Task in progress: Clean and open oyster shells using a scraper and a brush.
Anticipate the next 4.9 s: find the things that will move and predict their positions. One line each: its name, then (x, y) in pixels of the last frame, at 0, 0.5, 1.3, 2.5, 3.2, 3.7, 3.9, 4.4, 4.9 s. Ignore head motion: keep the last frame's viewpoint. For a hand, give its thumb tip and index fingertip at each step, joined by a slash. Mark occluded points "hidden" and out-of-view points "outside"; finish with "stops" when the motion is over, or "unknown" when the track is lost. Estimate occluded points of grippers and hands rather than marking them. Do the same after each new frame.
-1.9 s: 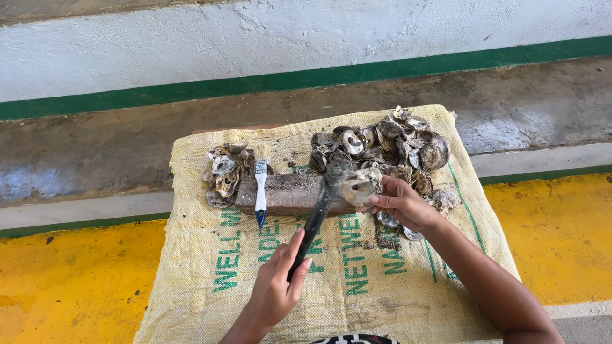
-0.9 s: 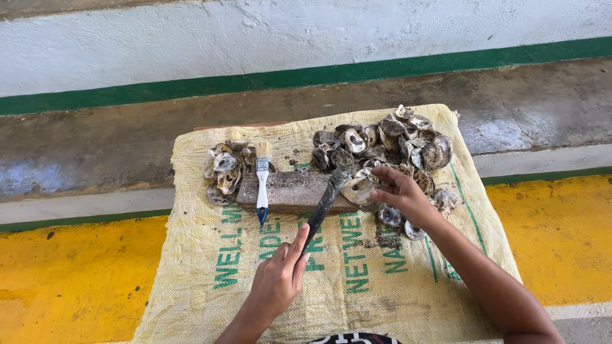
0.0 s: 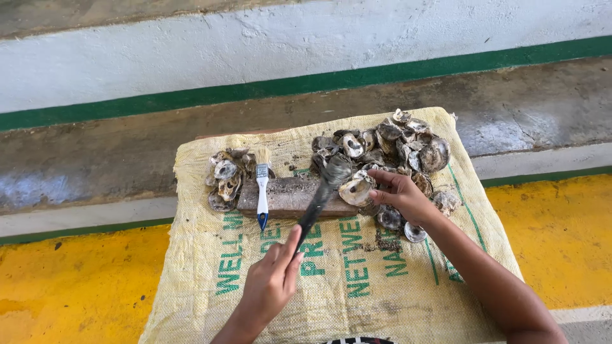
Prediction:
black-handled metal scraper tool: (317, 204) (310, 205) (314, 204) (300, 195) (306, 198) (299, 206) (314, 219) (326, 213) (306, 199)
left hand: (302, 257)/(294, 227) (298, 257)/(288, 227) (296, 255)/(292, 222) (288, 251)/(278, 221) (291, 247)/(288, 219) (290, 256)/(279, 224) (298, 265)/(289, 233) (309, 255)/(306, 222) (297, 250)/(284, 220)
right hand: (371, 193)/(369, 171) (371, 193)/(369, 171) (370, 193)/(368, 172) (368, 194)/(367, 169) (368, 194)/(367, 171) (361, 208)/(361, 173) (363, 205)/(362, 178) (365, 197)/(368, 173) (364, 196)/(368, 172)

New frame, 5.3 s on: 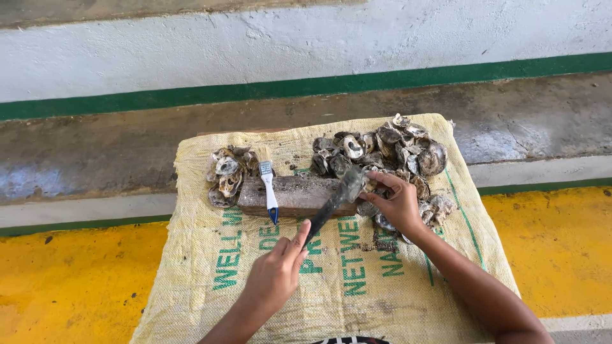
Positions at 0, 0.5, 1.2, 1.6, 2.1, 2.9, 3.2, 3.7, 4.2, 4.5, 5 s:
black-handled metal scraper tool: (328, 209) (324, 198) (289, 195) (337, 167) (353, 163) (342, 167) (302, 169) (306, 173) (307, 174) (311, 175) (249, 193)
oyster shell: (360, 187) (356, 186) (360, 191) (378, 143) (379, 147) (371, 148) (332, 145) (331, 151) (332, 153) (331, 150) (326, 146)
white and blue paintbrush: (268, 184) (268, 184) (268, 184) (268, 184) (268, 184) (268, 184) (268, 184) (268, 184) (268, 184) (268, 184) (221, 233)
left hand: (306, 254)/(306, 221) (304, 250)/(298, 218) (283, 242)/(271, 210) (323, 208)/(318, 179) (333, 208)/(327, 176) (319, 213)/(314, 184) (285, 220)/(277, 190) (289, 218)/(283, 189) (290, 218)/(285, 192) (287, 220)/(282, 192) (234, 243)/(227, 227)
right hand: (366, 196)/(369, 173) (366, 195)/(368, 173) (371, 209)/(383, 189) (381, 154)/(391, 131) (374, 166)/(393, 138) (372, 167)/(383, 145) (333, 164)/(345, 137) (334, 168)/(338, 151) (334, 167)/(343, 154) (335, 166)/(345, 156) (333, 166)/(346, 141)

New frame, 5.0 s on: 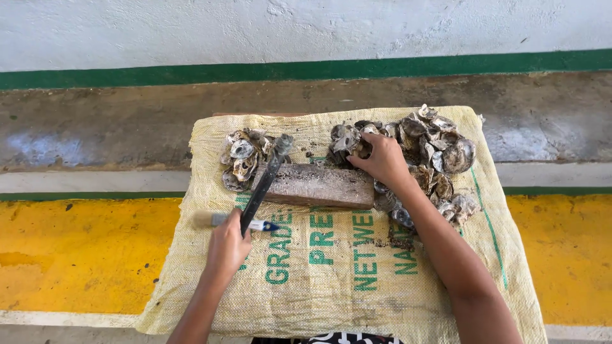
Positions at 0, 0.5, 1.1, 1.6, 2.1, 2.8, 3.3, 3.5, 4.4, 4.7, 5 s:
black-handled metal scraper tool: (264, 183) (326, 165) (317, 169) (323, 169) (313, 163) (311, 159) (326, 172) (327, 172) (315, 162) (320, 174) (328, 179)
white and blue paintbrush: (234, 222) (301, 229) stops
left hand: (246, 232)/(241, 216) (308, 204)/(297, 192) (297, 212)/(289, 194) (297, 213)/(290, 189) (293, 214)/(286, 189) (292, 208)/(284, 183) (299, 215)/(293, 192) (297, 214)/(291, 191) (293, 215)/(286, 189) (297, 215)/(291, 192) (300, 217)/(295, 195)
right hand: (351, 161)/(365, 135) (350, 164)/(362, 138) (350, 164)/(362, 139) (349, 165)/(361, 145) (349, 164)/(358, 140) (348, 165)/(359, 138) (349, 164)/(361, 154) (349, 165)/(357, 145) (349, 166)/(358, 141) (349, 165)/(358, 141) (349, 165)/(365, 159)

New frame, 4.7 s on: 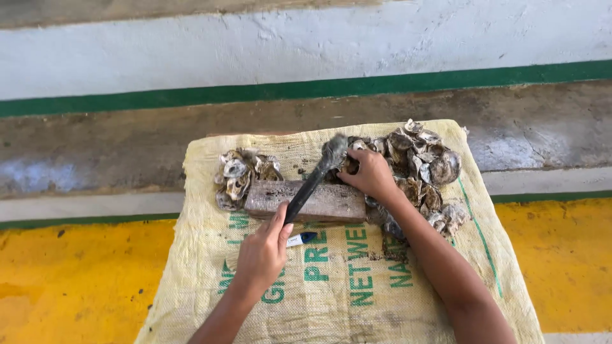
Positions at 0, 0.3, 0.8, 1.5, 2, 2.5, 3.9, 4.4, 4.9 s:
black-handled metal scraper tool: (313, 181) (321, 185) (310, 180) (318, 179) (312, 165) (314, 177) (314, 177) (302, 159) (312, 166)
right hand: (342, 171)/(351, 147) (342, 172)/(358, 165) (338, 171)/(350, 147) (341, 171)/(350, 154) (340, 170)/(350, 153) (338, 172)/(348, 153) (339, 171)/(349, 149) (338, 170)/(350, 147) (339, 170)/(349, 153)

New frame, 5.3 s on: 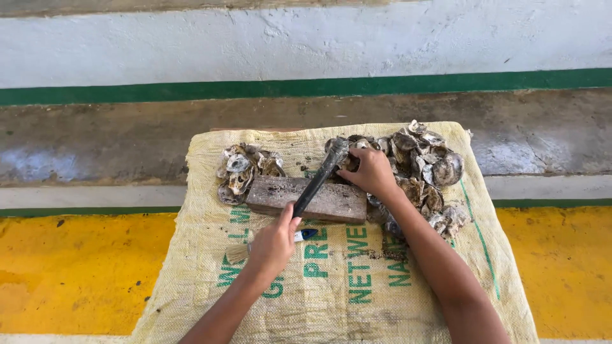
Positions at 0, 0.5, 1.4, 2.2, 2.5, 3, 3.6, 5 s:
black-handled metal scraper tool: (318, 178) (309, 161) (305, 156) (320, 179) (314, 169) (323, 179) (318, 174) (303, 155)
left hand: (296, 222)/(290, 206) (291, 216)/(289, 202) (284, 214)/(280, 191) (297, 225)/(292, 207) (286, 217)/(282, 193) (295, 223)/(289, 203) (287, 218)/(285, 198) (287, 211)/(278, 207)

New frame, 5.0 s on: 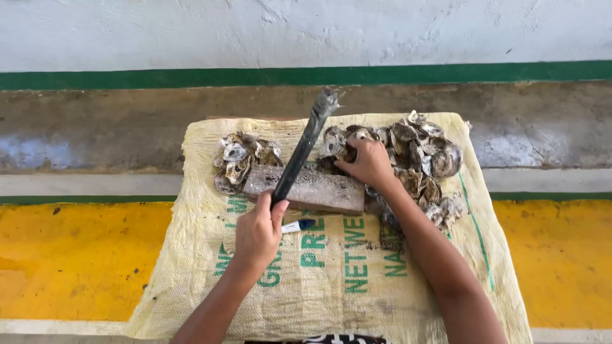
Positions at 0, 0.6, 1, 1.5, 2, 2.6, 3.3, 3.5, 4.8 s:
black-handled metal scraper tool: (303, 148) (317, 163) (315, 155) (310, 152) (317, 170) (318, 167) (324, 173) (307, 160) (307, 190)
oyster shell: (333, 142) (336, 149) (336, 149) (333, 147) (333, 145) (333, 146) (332, 149) (333, 155) (346, 183)
left hand: (287, 205)/(278, 201) (292, 209)/(285, 212) (292, 207)/(286, 213) (288, 206)/(283, 207) (295, 210)/(284, 214) (290, 203)/(285, 206) (291, 204)/(278, 211) (281, 194)/(270, 206) (278, 228)/(270, 234)
right hand: (339, 167)/(351, 152) (340, 167)/(350, 151) (340, 168)/(351, 155) (340, 168)/(351, 145) (339, 169)/(352, 147) (338, 170)/(350, 149) (343, 169)/(356, 159) (347, 161)/(346, 140) (350, 176)/(350, 163)

